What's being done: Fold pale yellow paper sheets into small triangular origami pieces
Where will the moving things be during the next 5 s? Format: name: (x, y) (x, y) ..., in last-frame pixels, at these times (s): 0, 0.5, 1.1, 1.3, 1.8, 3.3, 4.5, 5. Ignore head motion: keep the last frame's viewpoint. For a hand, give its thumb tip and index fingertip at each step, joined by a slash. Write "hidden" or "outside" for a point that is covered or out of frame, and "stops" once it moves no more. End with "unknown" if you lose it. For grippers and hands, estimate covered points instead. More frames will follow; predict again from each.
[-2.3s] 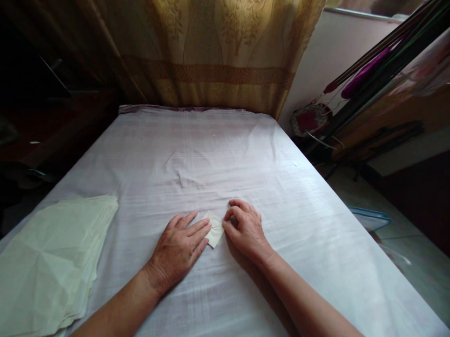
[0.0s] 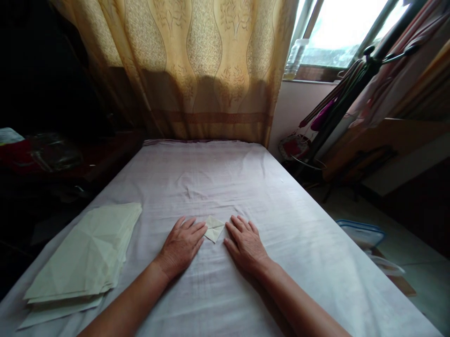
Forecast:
small folded pale yellow paper: (214, 228) (212, 224) (200, 226) (204, 231) (207, 229) (208, 221) stops
left hand: (202, 236)/(209, 228) (206, 241)/(209, 227) (198, 234)/(200, 224) (199, 236)/(201, 233) (201, 239)/(204, 232) (205, 232)/(210, 224) stops
right hand: (227, 239)/(225, 224) (215, 223)/(214, 221) (202, 232)/(199, 229) (208, 238)/(205, 228) (215, 235)/(210, 231) (214, 220)/(217, 225) (219, 220)/(216, 222) (216, 223)/(220, 217)

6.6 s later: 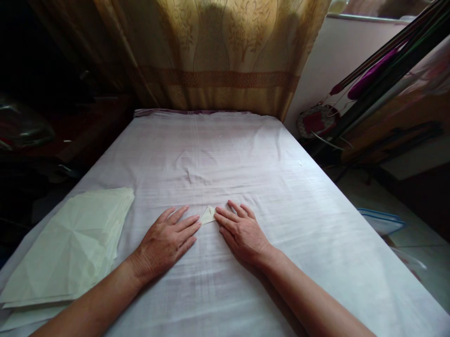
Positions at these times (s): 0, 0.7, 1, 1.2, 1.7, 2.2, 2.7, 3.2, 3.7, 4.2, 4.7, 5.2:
left hand: (196, 236)/(203, 226) (199, 229)/(199, 222) (201, 225)/(202, 226) (199, 226)/(202, 226) (202, 224)/(201, 227) (203, 222)/(199, 228) (204, 222)/(198, 226) (207, 222)/(201, 223) (205, 221)/(201, 220) (205, 222)/(202, 221) (211, 218)/(203, 219) (212, 213)/(205, 216)
right hand: (222, 228)/(213, 216) (217, 236)/(208, 222) (225, 224)/(219, 215) (223, 227)/(218, 225) (224, 221)/(225, 227) (224, 220)/(226, 226) (226, 221)/(225, 223) (213, 222)/(221, 223) (216, 217)/(222, 221) (215, 207)/(222, 213) (216, 220)/(222, 218) (221, 220)/(224, 219)

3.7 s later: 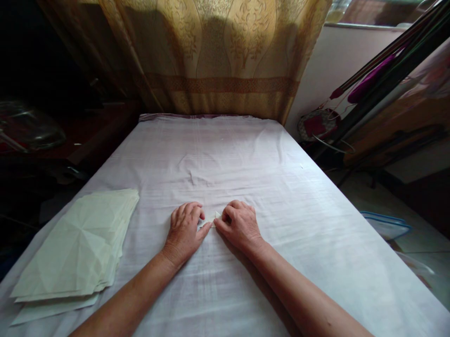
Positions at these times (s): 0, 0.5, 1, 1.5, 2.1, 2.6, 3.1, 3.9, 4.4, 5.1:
small folded pale yellow paper: (214, 220) (214, 220) (214, 218) (217, 219) (216, 220) (219, 218) (221, 216) (222, 213) (219, 213) (218, 213)
left hand: (207, 222)/(203, 221) (207, 223)/(204, 222) (213, 219)/(206, 220) (214, 214)/(207, 217) (208, 210)/(205, 210) (213, 224)/(213, 221) (214, 221)/(214, 221) (212, 221)/(213, 216) (208, 222)/(212, 215) (213, 219)/(216, 215)
right hand: (218, 218)/(224, 222) (217, 208)/(224, 214) (218, 221)/(224, 219) (223, 221)/(226, 220) (230, 222)/(228, 223) (229, 224)/(229, 222) (234, 219)/(232, 216) (235, 216)/(234, 216) (234, 218)/(232, 216) (227, 221)/(225, 221)

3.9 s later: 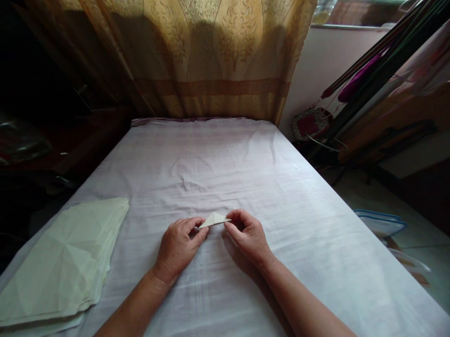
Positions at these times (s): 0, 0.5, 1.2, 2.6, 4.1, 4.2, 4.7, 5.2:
small folded pale yellow paper: (214, 220) (211, 220) (210, 221) (211, 228) (218, 229) (219, 228) (216, 226) (212, 226)
left hand: (204, 229)/(205, 223) (200, 230)/(204, 222) (204, 227)/(208, 223) (209, 234)/(212, 231) (223, 248)/(222, 221) (222, 249)/(221, 222) (208, 259)/(215, 229) (211, 256)/(214, 230)
right hand: (226, 223)/(226, 223) (226, 225)/(224, 222) (219, 228)/(216, 229) (218, 224)/(217, 231) (224, 233)/(219, 218) (227, 234)/(221, 219) (226, 244)/(218, 227) (220, 248)/(212, 226)

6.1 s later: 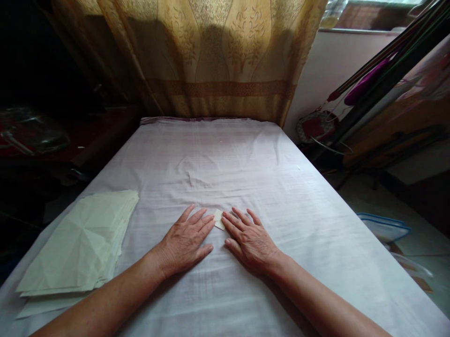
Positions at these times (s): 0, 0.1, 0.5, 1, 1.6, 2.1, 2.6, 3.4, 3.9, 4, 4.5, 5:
small folded pale yellow paper: (219, 220) (218, 219) (222, 221) (218, 220) (219, 219) (209, 212) (200, 207) (199, 216) (199, 214) (199, 212) (199, 203) (204, 198)
left hand: (214, 247)/(216, 223) (215, 245)/(217, 223) (219, 245)/(223, 220) (208, 249)/(212, 225) (215, 220)/(217, 210) (207, 213)/(206, 209) (196, 206)/(198, 208) (196, 207)/(197, 213) (194, 204)/(194, 210) (193, 203)/(194, 207) (185, 198)/(184, 201) (188, 203)/(183, 194)
right hand: (224, 240)/(218, 218) (228, 238)/(222, 218) (228, 239)/(222, 217) (224, 244)/(216, 224) (235, 233)/(230, 219) (219, 214)/(214, 208) (204, 206)/(201, 209) (203, 207)/(202, 212) (205, 204)/(204, 210) (207, 203)/(206, 208) (214, 198)/(214, 203) (217, 198)/(216, 201)

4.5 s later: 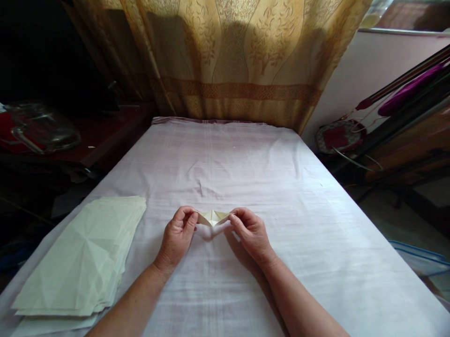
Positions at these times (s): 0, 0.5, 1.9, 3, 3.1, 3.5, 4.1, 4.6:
left hand: (198, 214)/(196, 215) (200, 218)/(195, 207) (207, 226)/(215, 221) (210, 226)/(208, 229) (209, 224)/(207, 225) (205, 218)/(206, 213) (209, 223)/(205, 221) (206, 220)/(207, 213)
right hand: (230, 216)/(229, 220) (233, 214)/(231, 218) (226, 225)/(210, 217) (224, 224)/(224, 224) (224, 222)/(224, 224) (225, 216)/(225, 217) (232, 216)/(230, 215) (231, 217)/(229, 217)

